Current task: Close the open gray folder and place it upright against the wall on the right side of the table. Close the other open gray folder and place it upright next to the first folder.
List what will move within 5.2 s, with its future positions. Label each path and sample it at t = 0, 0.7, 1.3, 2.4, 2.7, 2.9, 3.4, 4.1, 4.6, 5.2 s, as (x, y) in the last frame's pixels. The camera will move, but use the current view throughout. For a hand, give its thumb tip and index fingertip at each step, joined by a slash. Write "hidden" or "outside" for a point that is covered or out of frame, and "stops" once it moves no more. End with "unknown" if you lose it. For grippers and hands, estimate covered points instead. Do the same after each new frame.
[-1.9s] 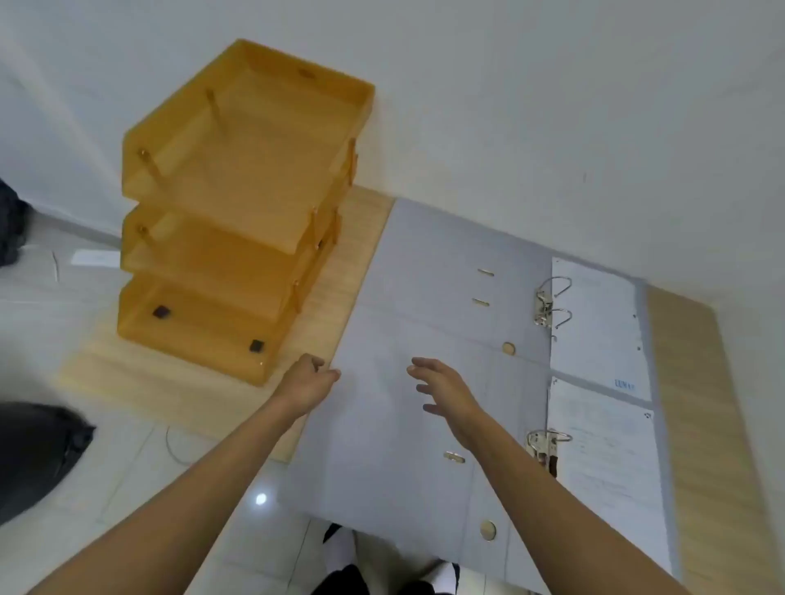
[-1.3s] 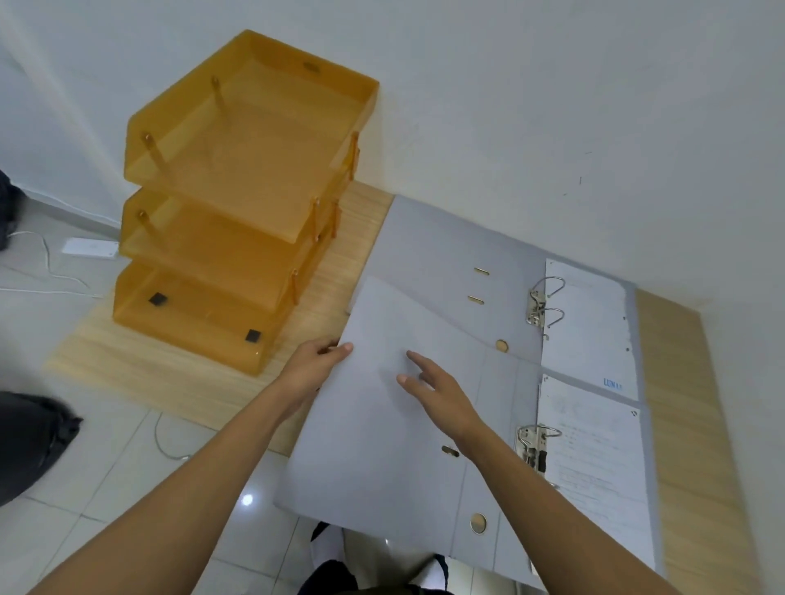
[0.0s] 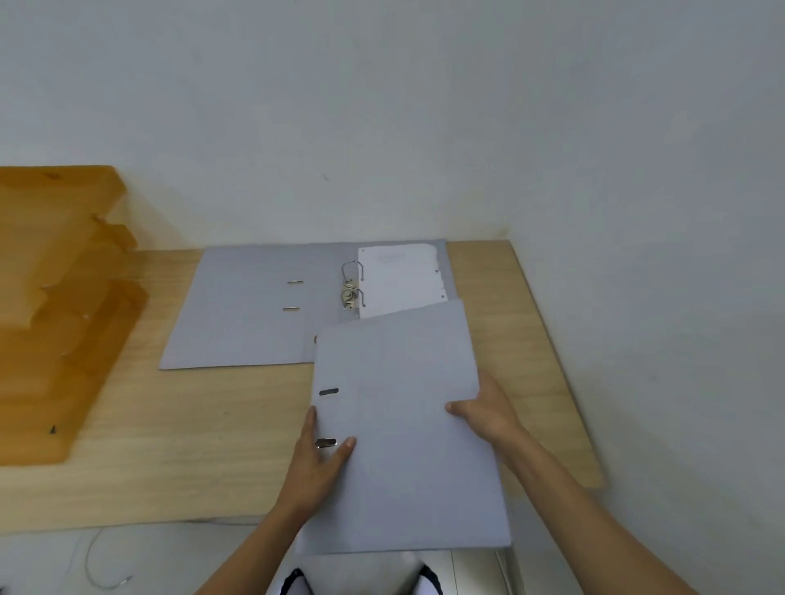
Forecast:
gray lever arch folder: (402, 436) (411, 443) (410, 438) (508, 333) (527, 311) (536, 289) (537, 247) (539, 236) (536, 237) (542, 252)
left hand: (353, 438)/(316, 406) (373, 469)/(337, 444) (346, 401)/(376, 423) (475, 398)/(465, 311) (510, 368)/(499, 284) (523, 343)/(510, 270) (550, 294)/(526, 239) (563, 281)/(528, 238) (554, 280)/(530, 238) (437, 284)/(434, 286)
right hand: (447, 411)/(450, 379) (428, 462)/(439, 413) (423, 429)/(435, 405) (469, 388)/(500, 347) (515, 351)/(537, 323) (539, 323)/(550, 301) (570, 267)/(575, 267) (573, 269)/(582, 261) (579, 282)/(587, 263) (473, 312)/(471, 297)

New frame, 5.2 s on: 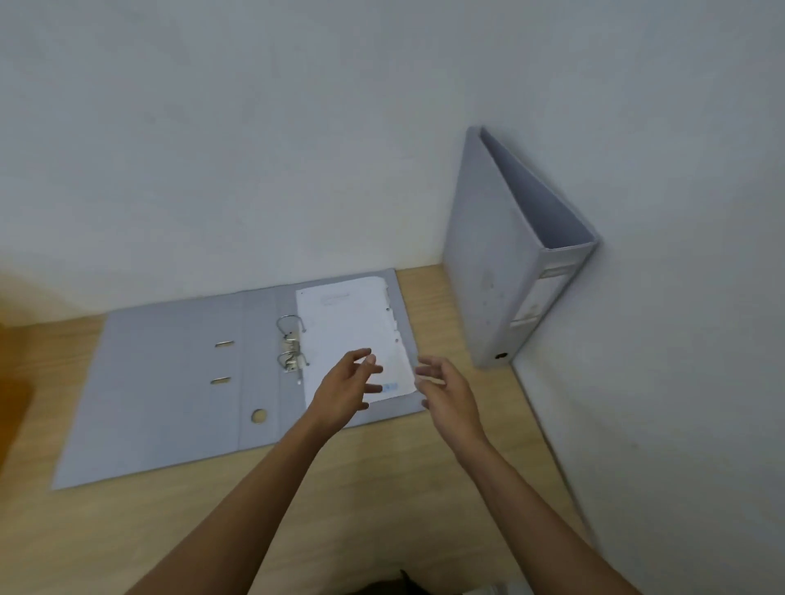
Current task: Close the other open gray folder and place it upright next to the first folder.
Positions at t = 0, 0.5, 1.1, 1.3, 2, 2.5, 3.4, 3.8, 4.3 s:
gray lever arch folder: (249, 368) (249, 368) (249, 368) (257, 368) (274, 352) (305, 336) (356, 382) (355, 386) (372, 383)
left hand: (372, 355)/(372, 350) (133, 444)/(152, 450) (18, 468)/(37, 479) (34, 457)/(51, 465) (105, 340)/(155, 320) (252, 364)/(253, 345) (305, 429)/(274, 409) (313, 431)/(277, 408) (317, 376)/(359, 386)
right hand: (419, 380)/(416, 359) (248, 441)/(245, 423) (177, 447)/(185, 421) (171, 449)/(181, 423) (159, 344)/(153, 347) (293, 363)/(289, 331) (408, 421)/(415, 381) (404, 443)/(409, 399) (399, 381)/(409, 374)

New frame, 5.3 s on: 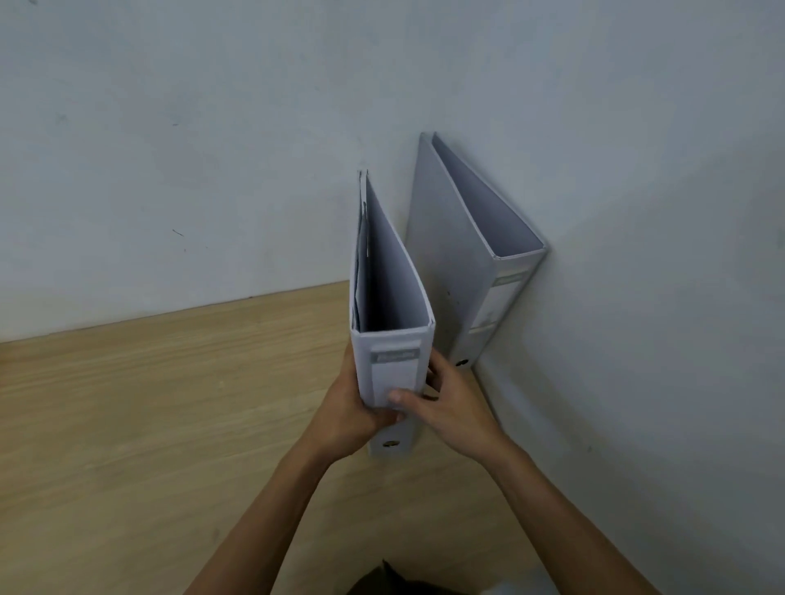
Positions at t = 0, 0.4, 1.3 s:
gray lever arch folder: (390, 321) (419, 316) (434, 270)
left hand: (408, 414)/(383, 353) (436, 408)/(406, 347) (443, 354)/(417, 301)
right hand: (386, 394)/(400, 339) (431, 385)/(430, 354) (459, 324)/(470, 332)

